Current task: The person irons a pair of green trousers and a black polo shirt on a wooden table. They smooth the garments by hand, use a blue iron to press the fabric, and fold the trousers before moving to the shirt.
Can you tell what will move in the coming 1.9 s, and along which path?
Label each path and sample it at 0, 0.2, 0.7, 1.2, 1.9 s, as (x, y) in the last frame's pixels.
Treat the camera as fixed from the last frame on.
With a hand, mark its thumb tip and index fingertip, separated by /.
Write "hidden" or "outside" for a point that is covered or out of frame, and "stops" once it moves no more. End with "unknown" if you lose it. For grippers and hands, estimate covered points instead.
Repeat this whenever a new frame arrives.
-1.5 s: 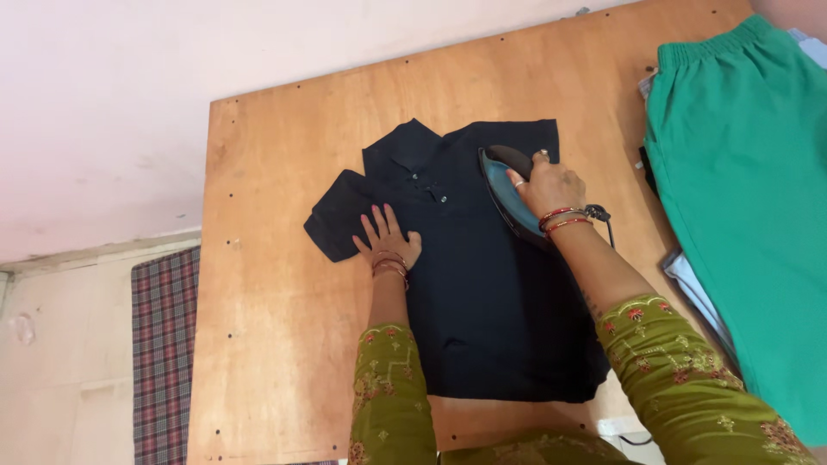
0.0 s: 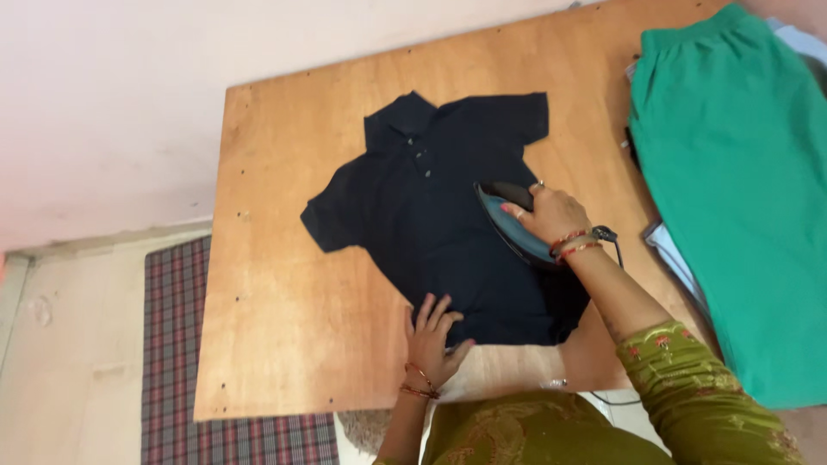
blue iron: (519, 222) (508, 262) (494, 294) (553, 305) (630, 323)
black polo shirt: (446, 226) (452, 231) (462, 236) (489, 203) (446, 223)
left hand: (471, 348)/(457, 320) (455, 383)/(455, 376) (448, 295)/(416, 269) (496, 268)/(474, 237) (370, 299)/(370, 284)
right hand: (504, 213)/(532, 203) (488, 255)/(509, 236) (483, 295)/(508, 276) (531, 293)/(556, 279) (629, 306)/(651, 308)

